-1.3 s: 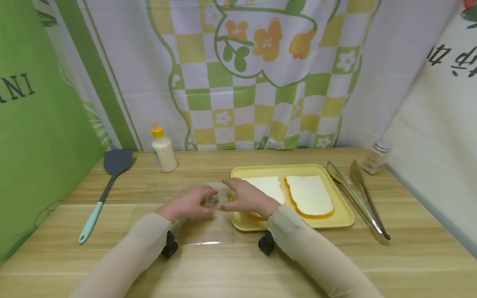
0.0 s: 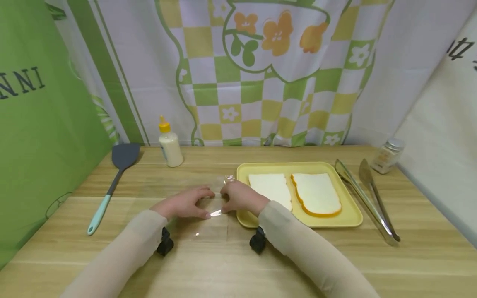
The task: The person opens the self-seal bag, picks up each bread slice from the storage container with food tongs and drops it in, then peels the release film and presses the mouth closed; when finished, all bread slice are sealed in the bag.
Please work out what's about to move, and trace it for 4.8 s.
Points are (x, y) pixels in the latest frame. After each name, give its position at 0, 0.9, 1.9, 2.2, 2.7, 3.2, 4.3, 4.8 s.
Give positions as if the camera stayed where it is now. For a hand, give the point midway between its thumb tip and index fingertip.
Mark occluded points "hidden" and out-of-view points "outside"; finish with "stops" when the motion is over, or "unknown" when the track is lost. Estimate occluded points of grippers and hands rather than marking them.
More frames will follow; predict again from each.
left hand: (217, 204) (201, 211) (188, 193) (182, 195) (184, 193) (193, 197) stops
right hand: (227, 205) (230, 205) (229, 207) (227, 208) (226, 206) (232, 188) (360, 178) (369, 188)

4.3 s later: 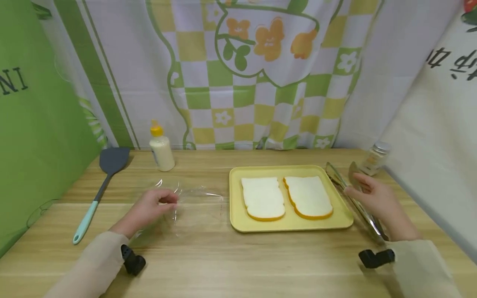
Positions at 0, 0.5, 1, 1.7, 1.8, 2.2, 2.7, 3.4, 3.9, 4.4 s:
metal food tongs: (360, 203) (358, 201) (357, 202) (350, 188) (345, 188) (323, 186) (302, 188) (296, 189) (299, 189) (288, 183)
white bread slice with orange crust: (263, 198) (263, 198) (263, 198) (263, 198) (263, 198) (263, 198) (263, 198) (263, 198) (261, 199) (253, 197)
right hand: (350, 180) (359, 190) (358, 193) (350, 185) (345, 186) (326, 185) (304, 188) (298, 187) (301, 186) (289, 181)

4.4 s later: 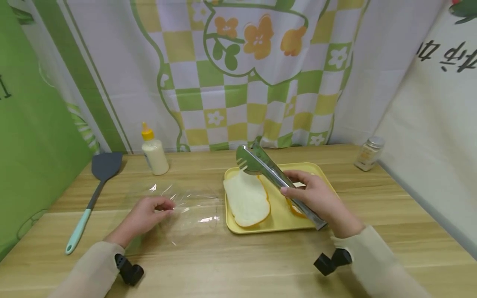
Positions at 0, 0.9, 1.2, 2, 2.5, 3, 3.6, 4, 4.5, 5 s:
metal food tongs: (282, 183) (252, 216) (251, 227) (271, 202) (273, 203) (277, 203) (273, 199) (260, 214) (253, 220) (247, 213)
white bread slice with orange crust: (247, 199) (237, 196) (236, 195) (250, 193) (254, 194) (257, 191) (247, 191) (230, 210) (219, 221) (213, 209)
left hand: (179, 209) (180, 209) (180, 209) (179, 208) (184, 208) (183, 204) (185, 207) (186, 208) (188, 209) (192, 211)
right hand: (283, 181) (257, 215) (255, 224) (282, 207) (287, 207) (288, 205) (284, 204) (268, 214) (258, 216) (251, 213)

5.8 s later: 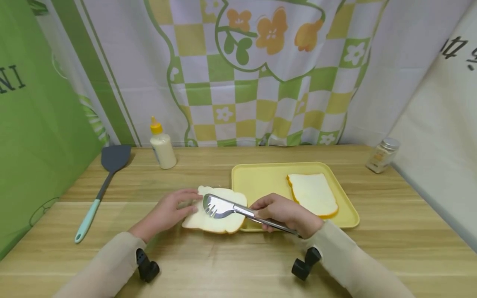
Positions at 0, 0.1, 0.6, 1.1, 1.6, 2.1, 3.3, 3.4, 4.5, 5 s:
clear self-seal plastic bag: (179, 215) (179, 215) (178, 216) (179, 216) (176, 217) (169, 214) (171, 216) (171, 216) (171, 216) (174, 209)
metal food tongs: (248, 214) (248, 214) (247, 216) (249, 216) (244, 218) (235, 217) (234, 221) (232, 219) (232, 218) (233, 209)
white bread slice with orange crust: (215, 210) (215, 210) (213, 212) (216, 213) (210, 218) (200, 218) (199, 223) (196, 223) (198, 218) (198, 206)
left hand: (204, 202) (204, 203) (202, 205) (204, 202) (201, 194) (205, 196) (207, 195) (208, 195) (193, 203) (192, 192)
right hand: (254, 213) (254, 213) (253, 216) (255, 216) (250, 216) (241, 215) (239, 218) (237, 219) (238, 216) (238, 209)

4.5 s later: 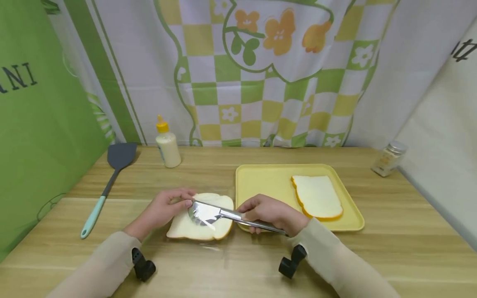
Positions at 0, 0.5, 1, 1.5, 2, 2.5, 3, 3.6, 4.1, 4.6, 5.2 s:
clear self-seal plastic bag: (175, 214) (178, 208) (178, 210) (180, 209) (182, 206) (183, 209) (187, 208) (188, 210) stops
metal food tongs: (236, 218) (237, 210) (234, 214) (228, 215) (220, 214) (220, 213) (221, 213) (218, 216) (219, 212) (221, 211) (235, 208)
white bread slice with orange crust: (202, 217) (203, 205) (202, 211) (195, 212) (188, 211) (188, 208) (187, 208) (185, 214) (185, 217) (185, 217) (189, 217)
left hand: (198, 203) (197, 192) (194, 186) (200, 189) (203, 190) (180, 192) (191, 193) (191, 195) (188, 196) (183, 193) (181, 189)
right hand: (242, 217) (242, 209) (239, 213) (233, 213) (224, 211) (226, 212) (224, 209) (226, 218) (226, 214) (239, 216) (253, 213)

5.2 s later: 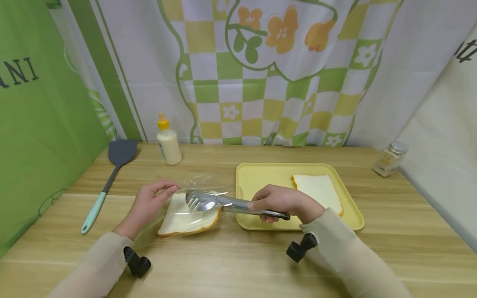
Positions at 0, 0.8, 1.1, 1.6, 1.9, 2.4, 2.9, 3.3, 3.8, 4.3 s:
clear self-seal plastic bag: (191, 209) (194, 205) (192, 201) (192, 201) (191, 202) (191, 199) (184, 201) stops
metal food tongs: (236, 206) (248, 207) (241, 209) (232, 210) (229, 210) (230, 206) (231, 209) (232, 204) (228, 206) (228, 206)
white bread slice with orange crust: (189, 214) (186, 203) (185, 199) (180, 205) (176, 205) (177, 199) (165, 199) (167, 196) (163, 197) (160, 199)
left hand: (182, 186) (194, 187) (193, 186) (192, 185) (193, 186) (185, 182) (218, 193) (215, 187) stops
right hand: (254, 211) (266, 212) (258, 214) (248, 215) (245, 216) (245, 212) (240, 212) (244, 209) (238, 209) (237, 208)

